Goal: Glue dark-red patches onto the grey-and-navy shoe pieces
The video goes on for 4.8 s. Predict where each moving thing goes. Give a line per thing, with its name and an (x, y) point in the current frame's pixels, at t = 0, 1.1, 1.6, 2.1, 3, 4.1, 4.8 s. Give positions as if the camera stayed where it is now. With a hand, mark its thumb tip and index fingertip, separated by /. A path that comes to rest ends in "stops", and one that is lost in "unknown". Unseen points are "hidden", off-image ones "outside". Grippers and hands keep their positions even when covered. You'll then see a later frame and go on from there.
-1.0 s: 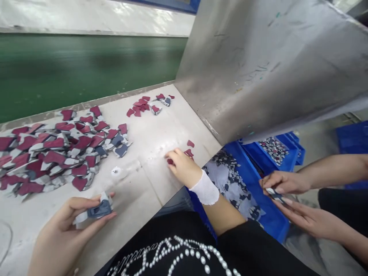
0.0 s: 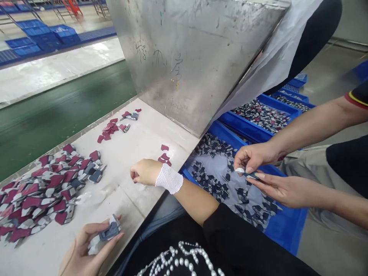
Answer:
grey-and-navy shoe piece: (108, 232) (87, 242) (84, 246) (83, 241) (85, 242) (82, 239) (77, 253)
dark-red patch: (135, 177) (108, 212) (101, 219) (104, 210) (95, 236) (90, 237) (83, 252)
left hand: (121, 228)/(106, 229) (99, 237)/(88, 237) (94, 242)/(84, 241) (93, 240)/(85, 240) (91, 235)/(81, 239) (94, 240)/(81, 239) (92, 254)/(73, 254)
right hand: (128, 182)/(129, 177) (106, 223)/(100, 223) (96, 229)/(103, 221) (97, 224)/(98, 218) (92, 231)/(95, 231) (85, 231)/(98, 230) (76, 243)/(85, 245)

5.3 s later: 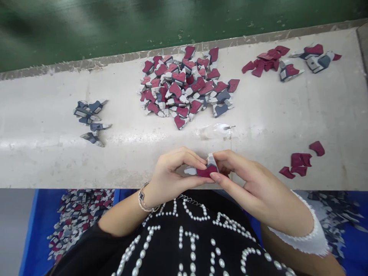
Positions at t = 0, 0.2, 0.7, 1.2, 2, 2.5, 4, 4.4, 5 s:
translucent glue bottle: (214, 132) (214, 132) (214, 132) (214, 132) (214, 132) (214, 132) (218, 135) (257, 148) (263, 130)
grey-and-navy shoe piece: (205, 169) (205, 170) (208, 174) (211, 177) (208, 172) (210, 175) hidden hidden hidden
dark-red patch: (207, 172) (207, 173) hidden hidden (209, 177) (210, 179) hidden hidden hidden
grey-and-navy shoe piece: (92, 139) (92, 139) (92, 139) (92, 139) (92, 139) (92, 139) (84, 141) (127, 147) (196, 143)
left hand: (214, 184)/(207, 170) (213, 184)/(204, 173) (207, 181)/(202, 176) (210, 185)/(207, 180) (215, 189)/(208, 194) (217, 189)/(212, 194) (99, 140)/(95, 135) (141, 147)/(143, 138) (206, 151)/(209, 139)
right hand: (211, 171)/(209, 171) (214, 174)/(208, 170) (212, 179)/(204, 174) (211, 182)/(207, 181) (209, 171)/(223, 187) (210, 181)/(221, 193) (215, 140)/(208, 129) (251, 158)/(239, 140) (264, 152)/(236, 133)

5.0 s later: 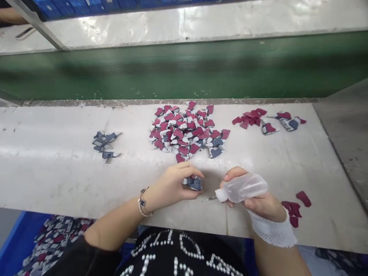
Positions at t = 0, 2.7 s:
translucent glue bottle: (243, 188) (227, 208)
left hand: (202, 192)/(205, 181) (210, 204)/(204, 177)
right hand: (247, 205)/(226, 182) (204, 210)/(218, 208)

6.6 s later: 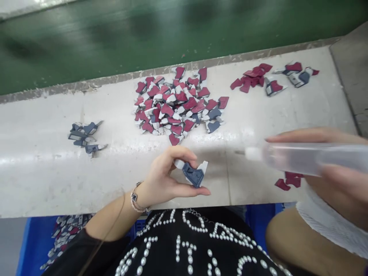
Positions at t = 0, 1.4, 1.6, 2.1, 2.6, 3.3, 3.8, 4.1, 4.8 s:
translucent glue bottle: (308, 159) (214, 150) stops
grey-and-navy shoe piece: (193, 173) (207, 214) (203, 199) (194, 186) (199, 186) (199, 180) (195, 171) (187, 174) (203, 188)
dark-red patch: (282, 185) (274, 187) (261, 192) (227, 202) (211, 195) (212, 195) (204, 185) (209, 177) (220, 184)
left hand: (212, 201)/(196, 162) (225, 240)/(206, 211) (220, 221)/(202, 196) (208, 200)/(194, 184) (208, 197)/(199, 184) (206, 190)/(200, 177) (203, 178)/(194, 170) (197, 186)/(183, 173) (210, 199)/(199, 188)
right hand: (295, 155)/(266, 144) (273, 187)/(264, 183) (262, 196)/(250, 193) (228, 207)/(223, 204) (213, 198)/(213, 199) (217, 191)/(211, 187) (208, 181)/(206, 186) (214, 173)/(215, 178) (225, 184)/(224, 190)

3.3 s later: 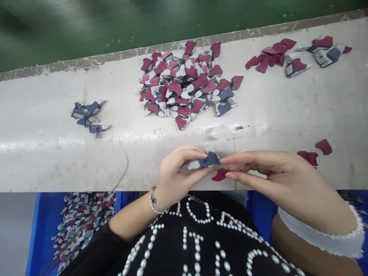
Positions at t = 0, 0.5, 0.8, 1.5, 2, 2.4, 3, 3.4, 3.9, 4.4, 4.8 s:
grey-and-navy shoe piece: (207, 160) (202, 152) (195, 153) (212, 167) (212, 162) (213, 163) (216, 173) (219, 179) (216, 176) (221, 182) (224, 183)
dark-red patch: (221, 175) (212, 166) (218, 158) (230, 164) (218, 166) (216, 166) (217, 176) (218, 184) (215, 183) (219, 190) (221, 191)
left hand: (213, 170)/(208, 157) (211, 160)/(202, 150) (205, 164)/(190, 153) (218, 179)/(208, 166) (219, 171)/(215, 163) (223, 177)/(216, 166) (226, 190)/(217, 178) (225, 197)/(221, 184) (224, 196)/(218, 181) (225, 204)/(222, 188) (226, 205)/(223, 190)
right hand: (227, 170)/(220, 167) (216, 162)/(214, 167) (224, 153)/(224, 158) (236, 163)/(234, 171) (223, 165)/(229, 172) (220, 163)/(228, 167) (223, 175)/(215, 169) (223, 176)/(217, 180) (220, 173)/(218, 179) (225, 182)/(221, 184) (229, 183)/(226, 188)

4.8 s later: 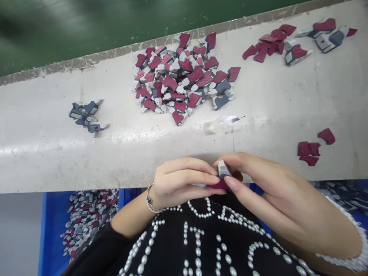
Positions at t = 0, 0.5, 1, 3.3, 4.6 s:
translucent glue bottle: (222, 123) (222, 123) (222, 123) (222, 123) (268, 145)
grey-and-navy shoe piece: (220, 176) (214, 167) (209, 173) hidden hidden
dark-red patch: (218, 184) (213, 172) hidden hidden hidden
grey-and-navy shoe piece: (95, 128) (95, 128) (95, 128) (87, 134) (195, 150)
left hand: (223, 198)/(219, 183) (217, 180)/(212, 165) (216, 177)/(205, 174) (109, 132)/(113, 126) (212, 167)/(197, 144)
right hand: (225, 175)/(222, 181) (221, 173)/(212, 171) (230, 175)/(203, 168) (215, 138)/(214, 121) (242, 161)/(228, 142)

